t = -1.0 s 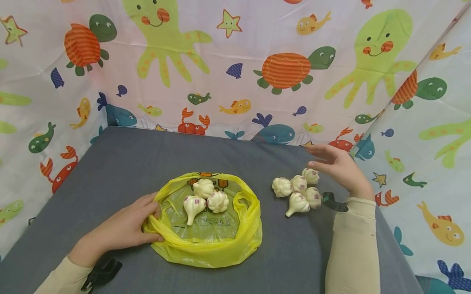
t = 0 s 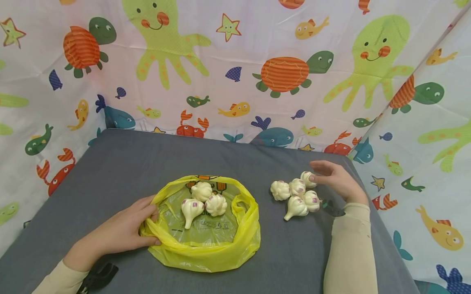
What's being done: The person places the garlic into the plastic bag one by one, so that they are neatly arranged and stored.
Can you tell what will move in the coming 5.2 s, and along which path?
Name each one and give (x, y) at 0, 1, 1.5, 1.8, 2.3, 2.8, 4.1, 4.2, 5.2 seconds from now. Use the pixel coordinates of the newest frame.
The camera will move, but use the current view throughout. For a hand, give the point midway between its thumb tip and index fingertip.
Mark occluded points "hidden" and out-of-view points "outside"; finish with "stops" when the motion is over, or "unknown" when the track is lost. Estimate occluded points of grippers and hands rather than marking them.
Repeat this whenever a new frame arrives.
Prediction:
white garlic bulb: (308, 180) (309, 179) (308, 179) (308, 178) (310, 176) (312, 171) (312, 167) (311, 167) (305, 162)
right hand: (310, 171) (307, 176) (307, 176) (306, 176) (310, 173) (312, 169) (311, 164) (311, 164) (305, 160)

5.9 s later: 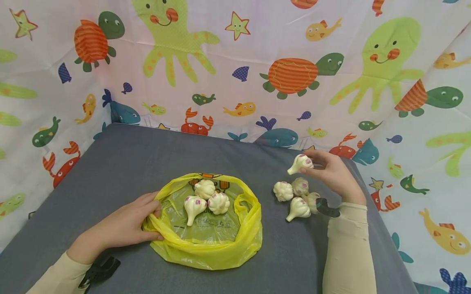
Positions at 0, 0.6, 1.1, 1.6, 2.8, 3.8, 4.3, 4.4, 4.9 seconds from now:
white garlic bulb: (302, 164) (295, 165) (290, 165) (285, 166) (269, 170) (256, 176) (248, 180) (247, 181) (242, 185)
right hand: (302, 161) (295, 164) (289, 164) (285, 165) (270, 169) (257, 177) (249, 181) (248, 181) (242, 184)

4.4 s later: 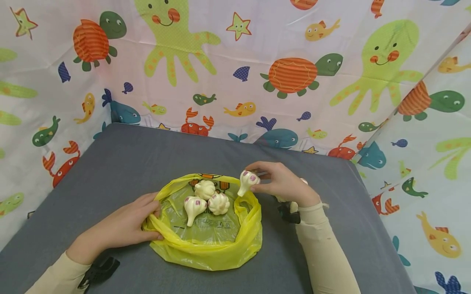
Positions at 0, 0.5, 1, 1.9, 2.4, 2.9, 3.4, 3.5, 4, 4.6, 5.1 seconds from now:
white garlic bulb: (248, 180) (243, 184) (239, 187) (234, 191) (227, 197) (223, 201) stops
right hand: (249, 180) (243, 183) (239, 185) (233, 190) (227, 195) (224, 199) (222, 201) (222, 201) (222, 201) (225, 195) (233, 185)

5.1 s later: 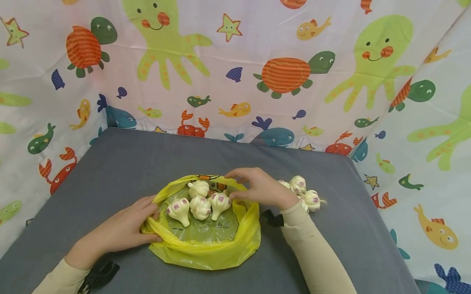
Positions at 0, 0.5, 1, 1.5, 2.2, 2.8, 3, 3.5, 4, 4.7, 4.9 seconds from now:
white garlic bulb: (283, 185) (283, 185) (283, 185) (283, 185) (283, 185) (283, 185) (283, 185) (283, 194) stops
right hand: (229, 186) (246, 175) (258, 171) (265, 171) (270, 174) (273, 178) (273, 179) (273, 182) stops

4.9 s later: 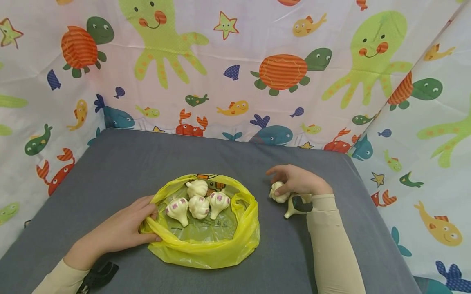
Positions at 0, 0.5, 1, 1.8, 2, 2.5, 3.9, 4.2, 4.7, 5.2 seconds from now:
white garlic bulb: (280, 192) (278, 189) (276, 185) (271, 182) (269, 183) (264, 182) (253, 183) (250, 184) (243, 190) (235, 193)
right hand: (271, 183) (270, 180) (268, 177) (263, 174) (261, 175) (257, 175) (247, 178) (243, 179) (235, 184) (229, 189)

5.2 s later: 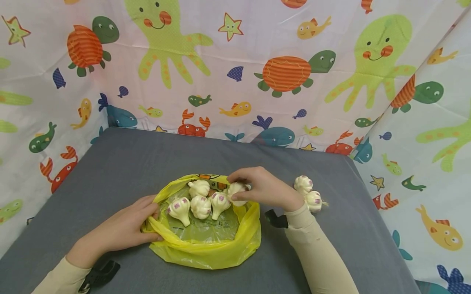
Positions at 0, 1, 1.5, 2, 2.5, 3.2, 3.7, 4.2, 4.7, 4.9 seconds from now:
white garlic bulb: (238, 194) (228, 200) (226, 201) (226, 203) (226, 205) (226, 206) (222, 209) stops
right hand: (231, 190) (222, 198) (220, 198) (219, 200) (219, 201) (219, 203) (224, 195) (230, 190) (235, 186) (238, 184)

